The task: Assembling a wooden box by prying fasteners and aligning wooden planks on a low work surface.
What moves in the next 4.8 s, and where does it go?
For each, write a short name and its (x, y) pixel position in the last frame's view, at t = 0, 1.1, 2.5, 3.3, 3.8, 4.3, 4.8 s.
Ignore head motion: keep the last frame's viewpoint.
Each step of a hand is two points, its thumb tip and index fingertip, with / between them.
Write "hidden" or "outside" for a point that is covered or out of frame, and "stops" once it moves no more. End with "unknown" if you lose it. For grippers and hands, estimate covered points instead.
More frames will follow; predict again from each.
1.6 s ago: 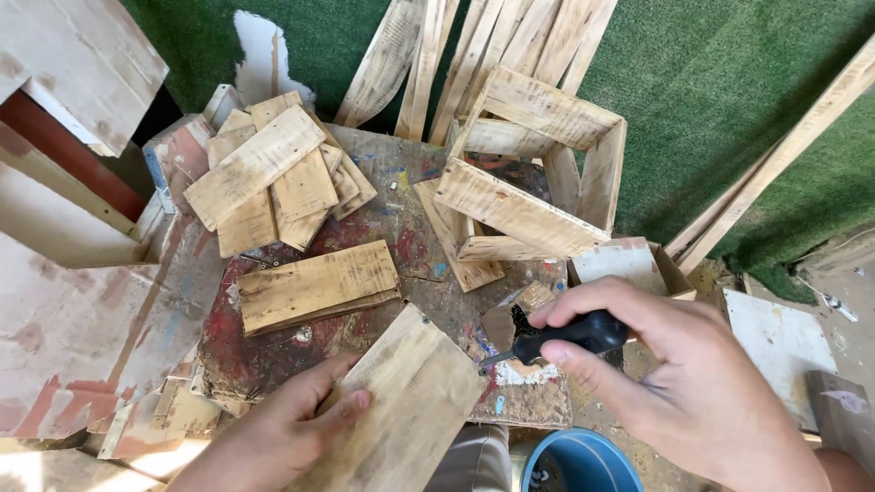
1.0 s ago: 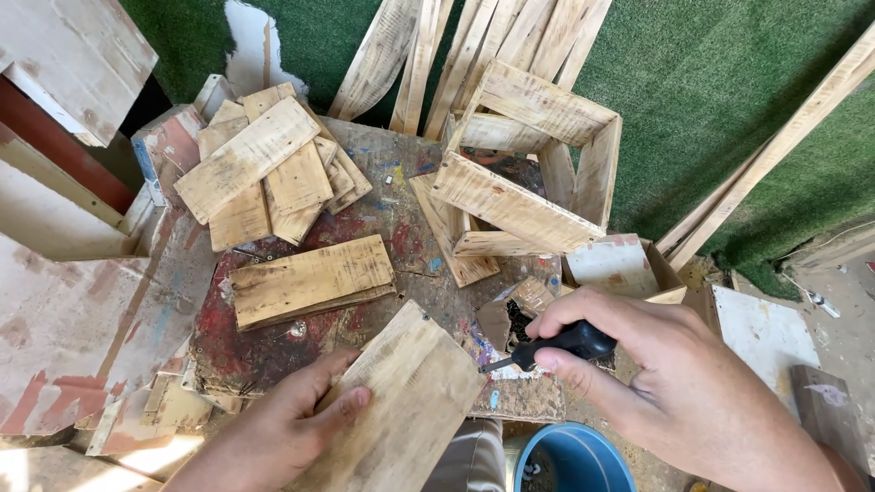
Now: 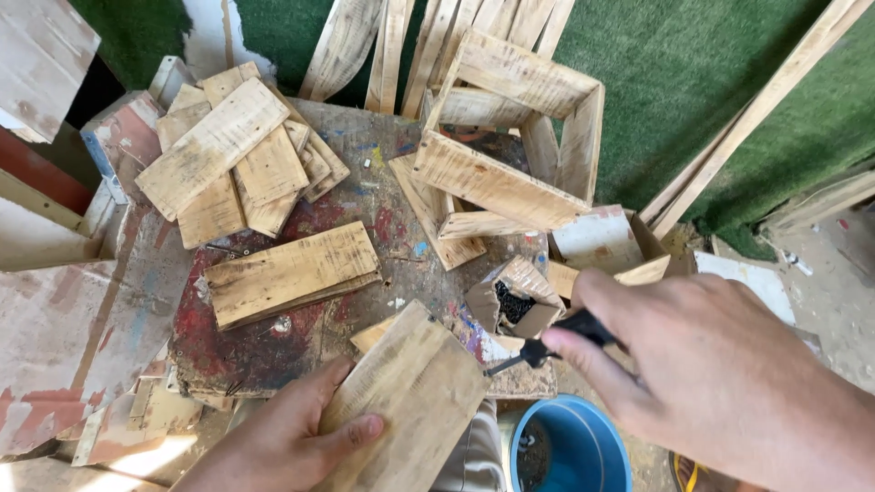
black-handled screwdriver: (547, 347) (639, 378) (513, 460) outside outside (492, 475) (475, 447)
partly assembled box of joined wooden planks: (407, 405) (447, 380) (394, 367) (366, 346) (367, 344) (289, 337) (201, 352)
left hand: (377, 423)/(382, 388) (423, 417)/(410, 399) (358, 370)/(434, 320) (331, 347)/(401, 304) (332, 347)/(403, 299) (250, 346)/(319, 280) (194, 399)/(257, 277)
right hand: (569, 343)/(601, 332) (694, 418)/(694, 385) (501, 481)/(520, 447) outside outside outside/(513, 458) (493, 461)/(494, 433)

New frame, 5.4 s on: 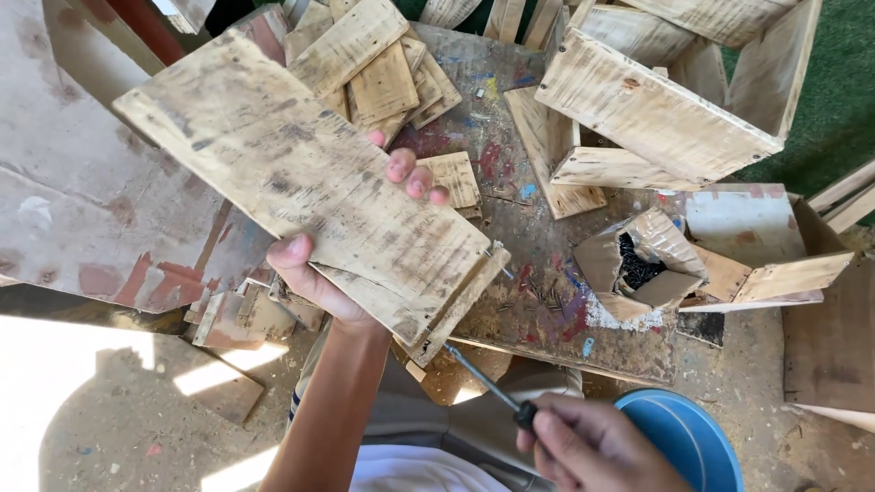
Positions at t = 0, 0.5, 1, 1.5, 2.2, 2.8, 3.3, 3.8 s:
black-handled screwdriver: (524, 413) (537, 428) (556, 396) (566, 364) (575, 398) (566, 404) (567, 418) (573, 426)
partly assembled box of joined wooden planks: (314, 194) (318, 177) (303, 173) (286, 150) (297, 155) (285, 152) (314, 168) (343, 166)
left hand: (294, 236)/(372, 136) (305, 235)/(385, 129) (304, 238)/(369, 125) (368, 267)/(388, 240) (249, 186)/(359, 64) (251, 193)/(358, 68) (274, 199)/(380, 89) (270, 178)/(396, 69)
right hand: (536, 431)/(516, 427) (551, 426)/(532, 443) (559, 409)/(575, 378) (559, 375)/(536, 381) (571, 418)/(585, 368) (574, 426)/(612, 393) (572, 440)/(595, 406) (560, 458)/(583, 411)

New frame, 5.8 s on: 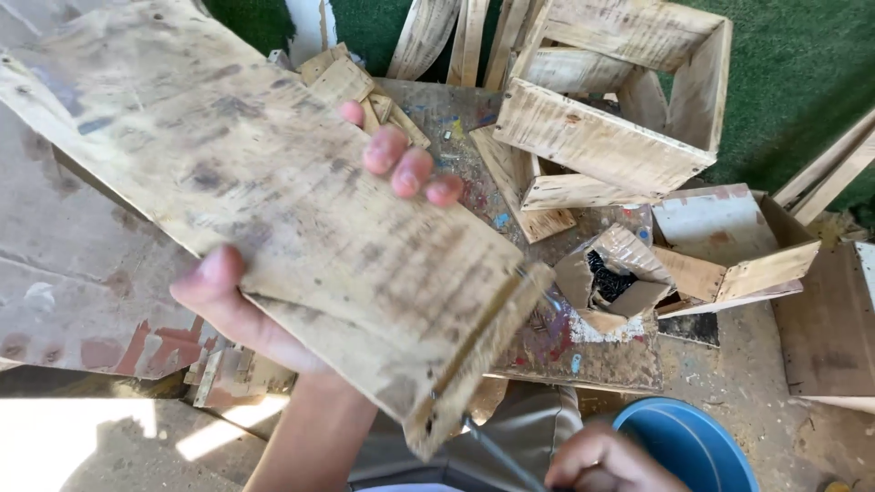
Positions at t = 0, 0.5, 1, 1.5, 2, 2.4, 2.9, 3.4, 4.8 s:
black-handled screwdriver: hidden (561, 430) (583, 404) (555, 389) (567, 431) (541, 421) (516, 424) (550, 466) (527, 480)
partly assembled box of joined wooden planks: (267, 212) (228, 202) (294, 208) (351, 191) (355, 222) (337, 218) (416, 205) (380, 195) (393, 203)
left hand: (214, 260)/(343, 110) (227, 281)/(297, 127) (305, 236)/(361, 144) (360, 236)/(403, 163) (339, 250)/(403, 175) (312, 240)/(387, 164) (417, 236)/(430, 227) (383, 234)/(405, 218) (391, 235)/(404, 193)

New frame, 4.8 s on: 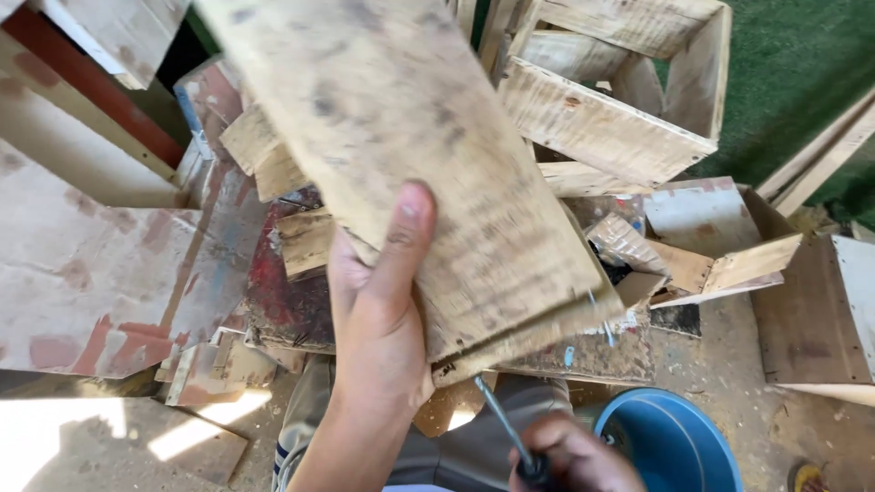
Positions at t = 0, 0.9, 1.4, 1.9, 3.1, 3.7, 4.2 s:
black-handled screwdriver: (530, 466) (560, 419) (581, 414) (598, 445) (572, 419) (535, 443) (619, 376)
partly assembled box of joined wooden planks: (417, 171) (438, 130) (446, 108) (534, 100) (394, 78) (434, 114) (384, 56)
left hand: (419, 207)/(425, 160) (466, 196)/(452, 136) (471, 176)/(456, 122) (508, 114)/(503, 85) (406, 131)/(369, 55) (449, 163)/(444, 113) (397, 106)/(391, 49)
right hand: (529, 482)/(527, 456) (549, 430)/(539, 415) (567, 415)/(581, 382) (582, 465)/(566, 434) (568, 466)/(556, 436) (560, 429)/(522, 432) (598, 402)/(619, 349)

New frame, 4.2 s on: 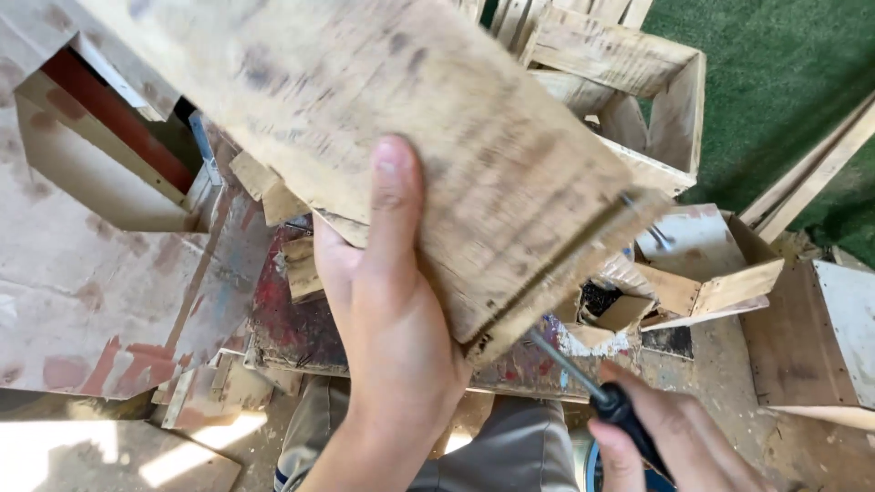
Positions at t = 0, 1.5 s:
black-handled screwdriver: (607, 400) (573, 417)
partly assembled box of joined wooden planks: (383, 123) (355, 159)
left hand: (392, 168)/(390, 112) (400, 209)/(359, 156)
right hand: (588, 426)/(607, 374) (570, 428)/(591, 397)

